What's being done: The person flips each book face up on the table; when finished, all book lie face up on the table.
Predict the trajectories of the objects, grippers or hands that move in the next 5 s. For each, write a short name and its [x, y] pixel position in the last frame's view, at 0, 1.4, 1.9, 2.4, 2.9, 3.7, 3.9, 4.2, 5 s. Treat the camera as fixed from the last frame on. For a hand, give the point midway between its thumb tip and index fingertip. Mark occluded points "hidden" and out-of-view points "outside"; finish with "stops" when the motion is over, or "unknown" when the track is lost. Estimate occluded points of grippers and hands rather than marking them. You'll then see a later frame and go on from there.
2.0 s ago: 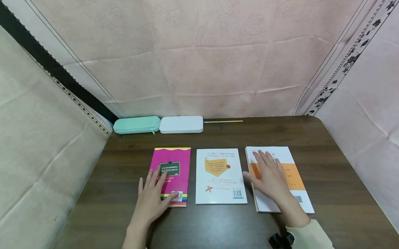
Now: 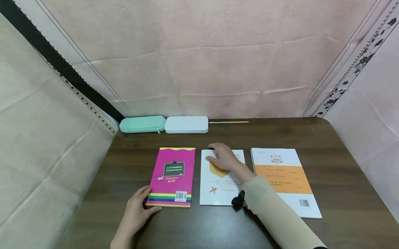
pink ABC book: [173, 176] [173, 176] [169, 169] [166, 163] [166, 163] [177, 176] [177, 180] stops
left hand: [155, 195] [154, 196] [143, 193] [146, 192] [149, 193] [143, 185] [143, 186] [141, 186] [152, 190]
right hand: [205, 151] [191, 152] [187, 146] [188, 138] [187, 136] [188, 143] [186, 148] [189, 150] [205, 171]

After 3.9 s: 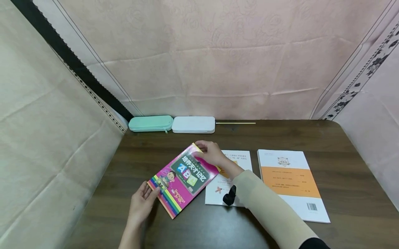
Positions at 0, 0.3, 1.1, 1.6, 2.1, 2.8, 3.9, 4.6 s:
left hand: [150, 183] [149, 183] [158, 188] [159, 190] [160, 194] [163, 193] [169, 186] [186, 183]
right hand: [192, 148] [195, 150] [211, 171] [208, 172] [204, 162] [198, 153] [211, 154] [236, 158]

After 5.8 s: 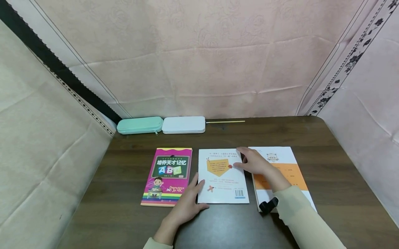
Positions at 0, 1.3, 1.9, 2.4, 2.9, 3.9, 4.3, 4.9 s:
white cartoon cat book: [222, 175] [223, 170] [221, 160] [218, 157] [217, 163] [215, 179] [216, 180] [218, 180]
left hand: [206, 192] [199, 189] [193, 181] [198, 183] [198, 183] [183, 179] [188, 180] [194, 187]
right hand: [234, 157] [243, 151] [243, 140] [241, 131] [236, 133] [232, 158] [242, 176] [242, 166]

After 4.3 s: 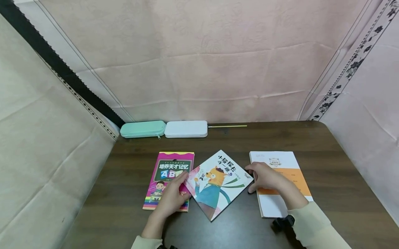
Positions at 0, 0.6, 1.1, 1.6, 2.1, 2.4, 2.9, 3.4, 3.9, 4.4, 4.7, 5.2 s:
left hand: [190, 184] [196, 191] [200, 197] [202, 197] [204, 194] [210, 189] [224, 191] [246, 200] [259, 201] [263, 203] stops
right hand: [244, 180] [244, 170] [240, 161] [240, 159] [240, 157] [245, 154] [257, 153] [269, 155] [274, 154] [281, 155] [287, 156] [288, 154]

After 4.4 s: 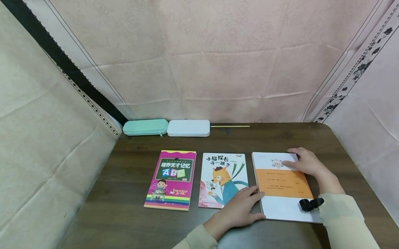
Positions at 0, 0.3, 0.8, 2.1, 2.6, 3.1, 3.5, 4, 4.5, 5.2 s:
orange-banded illustrated book: [283, 185] [284, 185] [283, 185] [289, 189] [294, 189] [298, 175] [291, 170] [285, 184] [278, 189] [278, 189]
left hand: [265, 205] [265, 206] [265, 206] [264, 207] [267, 209] [267, 198] [265, 194] [256, 192] [245, 182] [250, 181]
right hand: [283, 157] [289, 157] [291, 155] [308, 162] [316, 163] [319, 152] [318, 143] [292, 146] [283, 158] [311, 178]

